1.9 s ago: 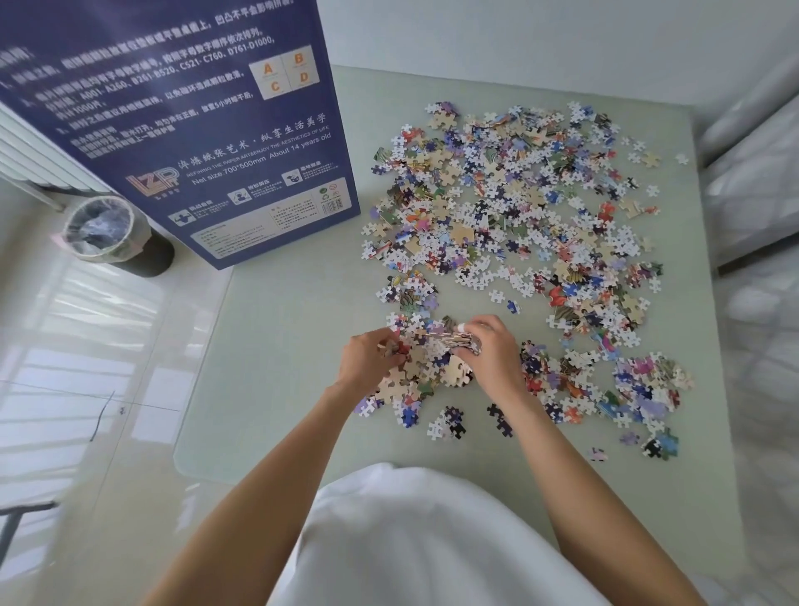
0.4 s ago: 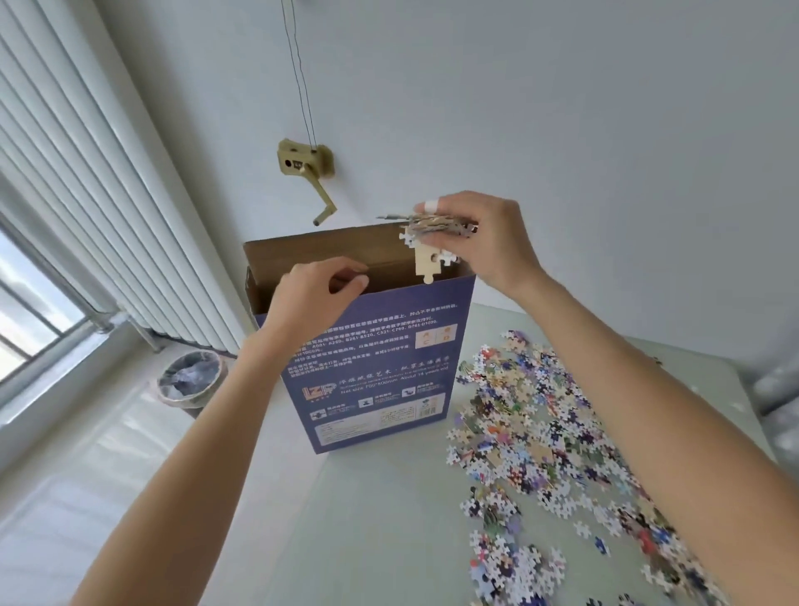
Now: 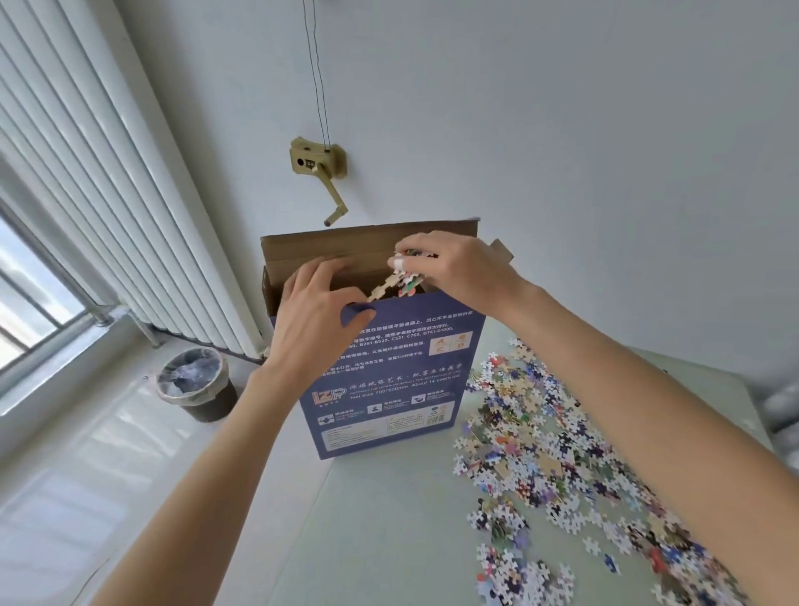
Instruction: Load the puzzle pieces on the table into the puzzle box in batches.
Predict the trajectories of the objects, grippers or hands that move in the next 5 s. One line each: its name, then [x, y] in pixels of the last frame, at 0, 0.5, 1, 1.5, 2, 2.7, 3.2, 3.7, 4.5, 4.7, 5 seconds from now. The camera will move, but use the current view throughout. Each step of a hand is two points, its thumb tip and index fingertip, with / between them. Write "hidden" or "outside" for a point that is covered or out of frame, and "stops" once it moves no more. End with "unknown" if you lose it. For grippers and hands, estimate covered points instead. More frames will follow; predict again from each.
handful of puzzle pieces: [402, 280] [421, 265] hidden hidden hidden hidden hidden hidden hidden hidden hidden
handful of puzzle pieces: hidden hidden hidden outside outside [528, 596] outside outside outside stops
handful of puzzle pieces: hidden hidden hidden hidden hidden hidden hidden [497, 604] [473, 589] [472, 593] [467, 600]
left hand: [368, 310]/[361, 306] [367, 304]/[365, 302] [392, 309]/[393, 304] [497, 602]/[503, 566] outside outside/[508, 527] outside/[511, 577] outside/[505, 568] outside/[470, 569] [487, 601]/[479, 582] outside/[480, 592]
right hand: [426, 269]/[397, 261] [413, 279]/[405, 271] [459, 296]/[453, 291] outside outside outside/[534, 573] outside/[541, 584] outside/[560, 604] outside/[575, 595] outside/[569, 599] outside/[572, 596]

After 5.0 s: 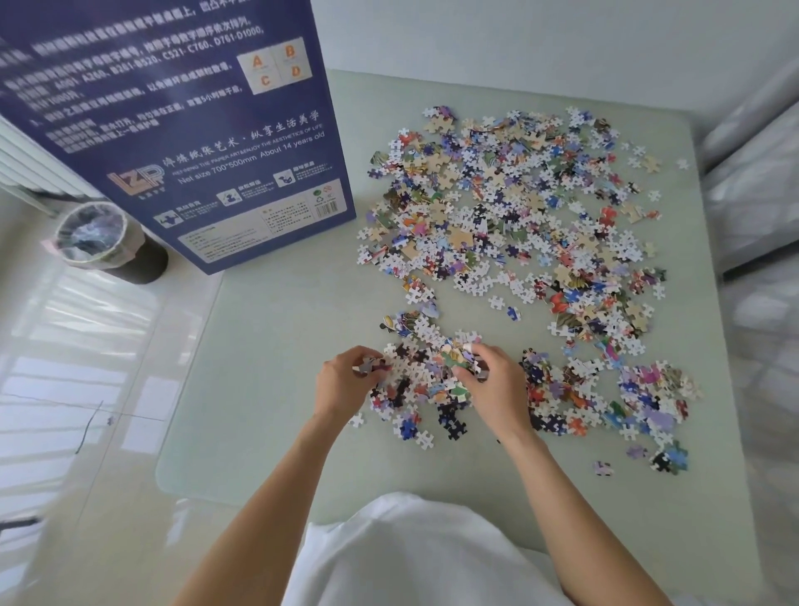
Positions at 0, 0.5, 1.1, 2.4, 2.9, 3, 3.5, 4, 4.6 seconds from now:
handful of puzzle pieces: [464, 359] [472, 344] outside hidden hidden hidden hidden hidden hidden
handful of puzzle pieces: [370, 366] [347, 346] outside hidden hidden hidden hidden hidden hidden
handful of puzzle pieces: hidden hidden hidden [405, 364] [426, 369] [424, 368] [471, 355] [451, 332] [435, 340]
left hand: [384, 372]/[382, 358] [350, 355]/[355, 341] outside [282, 201]/[297, 178] [360, 426]/[361, 373] [358, 417]/[363, 376] [410, 343]/[409, 319] [435, 369]/[422, 302] [431, 367]/[421, 315]
right hand: [456, 366]/[468, 344] [463, 352]/[476, 338] outside [404, 251]/[401, 232] [402, 445]/[389, 407] [410, 436]/[394, 403] [538, 378]/[555, 356] [454, 351]/[482, 310] [439, 357]/[448, 320]

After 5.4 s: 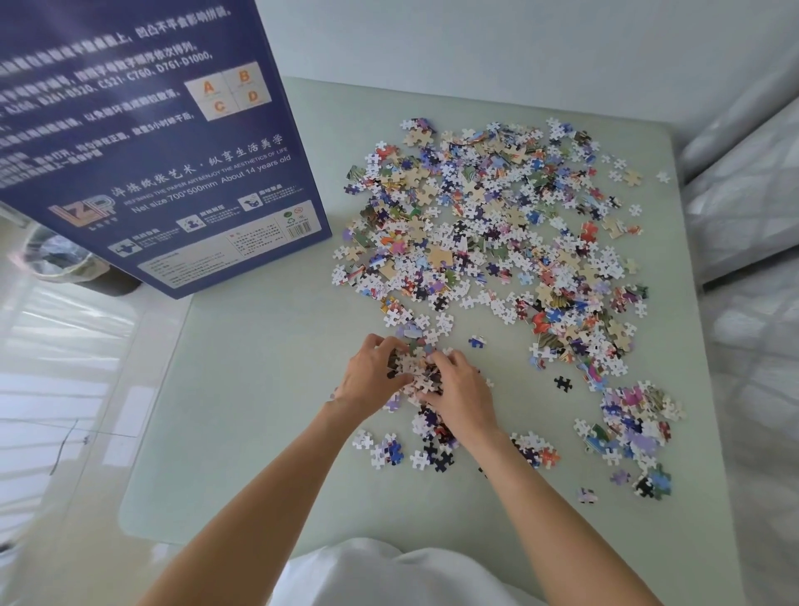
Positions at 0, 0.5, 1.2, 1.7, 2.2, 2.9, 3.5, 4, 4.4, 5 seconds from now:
handful of puzzle pieces: [418, 371] [433, 378] [448, 384] outside outside hidden hidden hidden hidden hidden
handful of puzzle pieces: hidden [398, 361] [344, 363] outside outside hidden hidden hidden hidden hidden
handful of puzzle pieces: hidden hidden hidden hidden hidden hidden [435, 408] [422, 396] [425, 375] [430, 384]
left hand: [413, 371]/[406, 344] [407, 371]/[406, 344] [358, 376]/[353, 353] outside outside outside [382, 437]/[353, 369] [387, 427]/[383, 391] [404, 371]/[402, 334] [423, 414]/[423, 344]
right hand: [416, 389]/[428, 353] [412, 390]/[436, 361] [432, 391]/[437, 373] [199, 4]/outside outside outside [462, 438]/[475, 399] [449, 415]/[451, 380] [408, 413]/[450, 338] [420, 406]/[453, 374]

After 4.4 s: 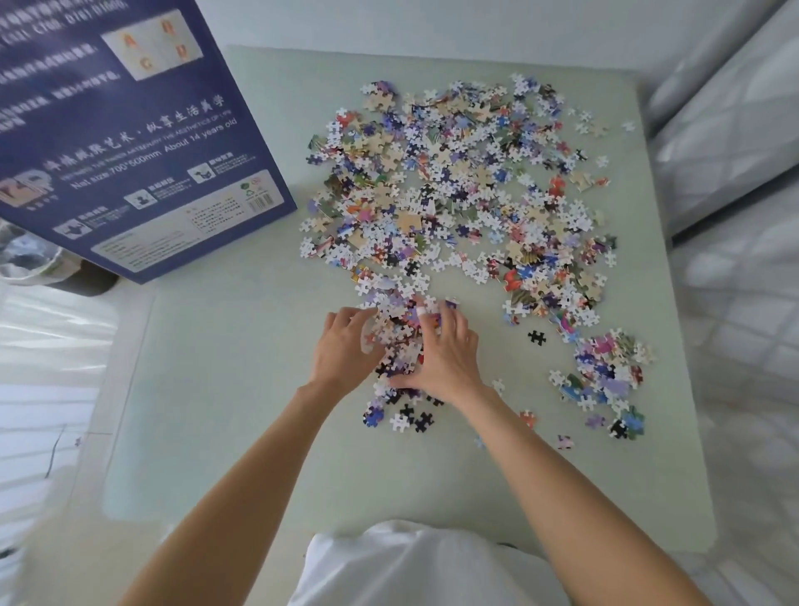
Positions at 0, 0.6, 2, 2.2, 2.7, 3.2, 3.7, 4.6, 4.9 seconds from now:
handful of puzzle pieces: [399, 340] [406, 349] [433, 346] [439, 349] [330, 122] outside outside hidden hidden
handful of puzzle pieces: hidden hidden [363, 344] [353, 349] [60, 49] outside outside hidden hidden
left hand: [379, 337]/[374, 302] [401, 378]/[396, 310] [373, 344]/[370, 338] [361, 350]/[352, 355] [45, 67]/[46, 32] outside outside outside [2, 26]/[32, 20]
right hand: [385, 378]/[422, 301] [397, 370]/[428, 337] [424, 348]/[432, 324] [433, 351]/[440, 333] [291, 145]/[302, 120] outside outside outside [211, 58]/[202, 52]

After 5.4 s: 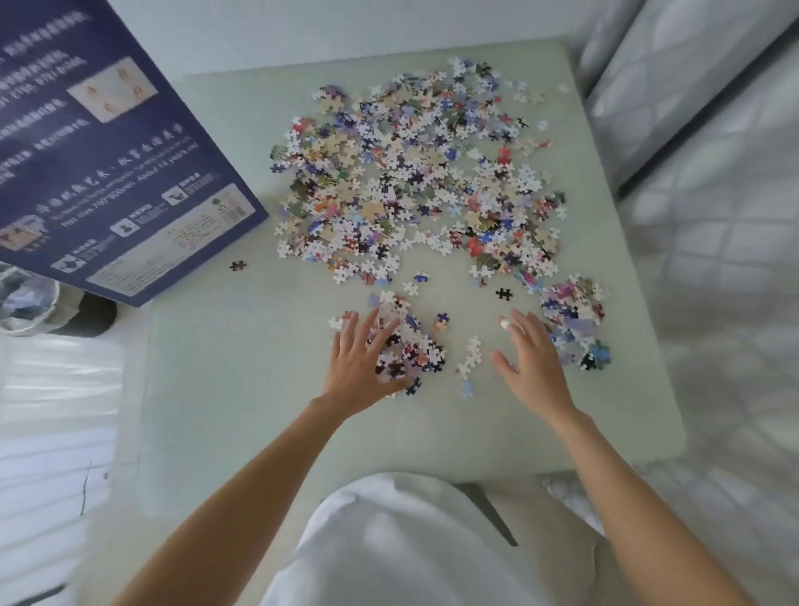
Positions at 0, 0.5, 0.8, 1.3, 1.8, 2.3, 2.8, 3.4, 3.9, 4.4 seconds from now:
handful of puzzle pieces: [406, 344] [425, 327] [444, 313] [429, 317] [418, 326] [408, 314] [399, 314] [420, 293] [446, 303] [418, 277]
handful of puzzle pieces: hidden hidden hidden hidden hidden hidden hidden [391, 320] [393, 319] [322, 298]
left hand: [413, 380]/[394, 315] [434, 335]/[426, 303] [430, 328]/[420, 295] [426, 337]/[418, 304] [361, 372]/[328, 324] [416, 353]/[373, 285] [399, 334]/[385, 303] [400, 320]/[384, 299] [404, 324]/[391, 315] [338, 299]/[330, 302]
right hand: [494, 351]/[502, 323] [502, 308]/[523, 290] [490, 296]/[487, 285] [441, 299]/[445, 276] [485, 376]/[489, 343] [416, 341]/[435, 268] [404, 328]/[411, 295] [426, 295]/[431, 280] [446, 305]/[455, 289] [409, 282]/[419, 262]

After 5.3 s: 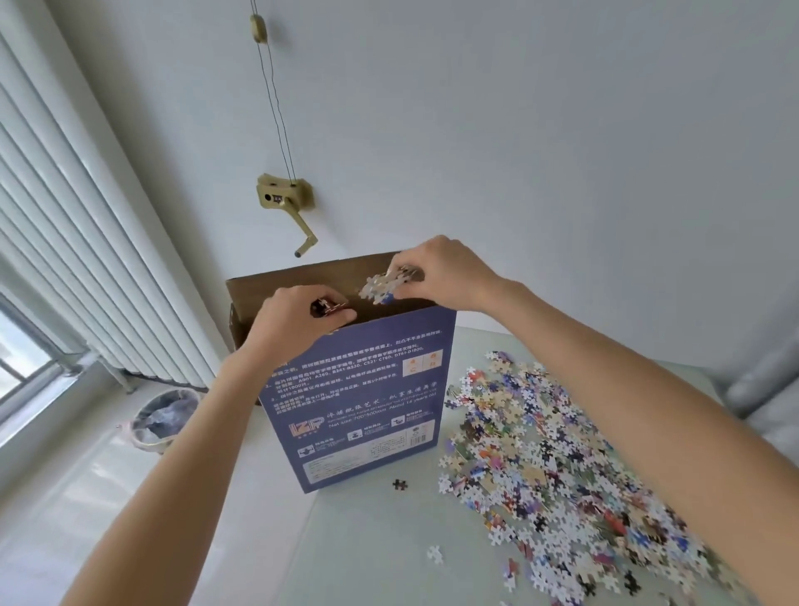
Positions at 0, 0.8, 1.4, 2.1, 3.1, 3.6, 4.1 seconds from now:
handful of puzzle pieces: [387, 285] [375, 296] hidden hidden hidden hidden hidden
left hand: [354, 311]/[346, 306] [349, 300]/[349, 294] [394, 424]/[403, 419] [488, 592]/[478, 530] [514, 568]/[510, 516] [518, 583]/[509, 518] [508, 542]/[517, 533]
right hand: [391, 289]/[387, 276] [373, 306]/[367, 298] [456, 434]/[446, 422] outside/[551, 583] [546, 541]/[541, 505] [528, 578]/[542, 527] [539, 561]/[550, 537]

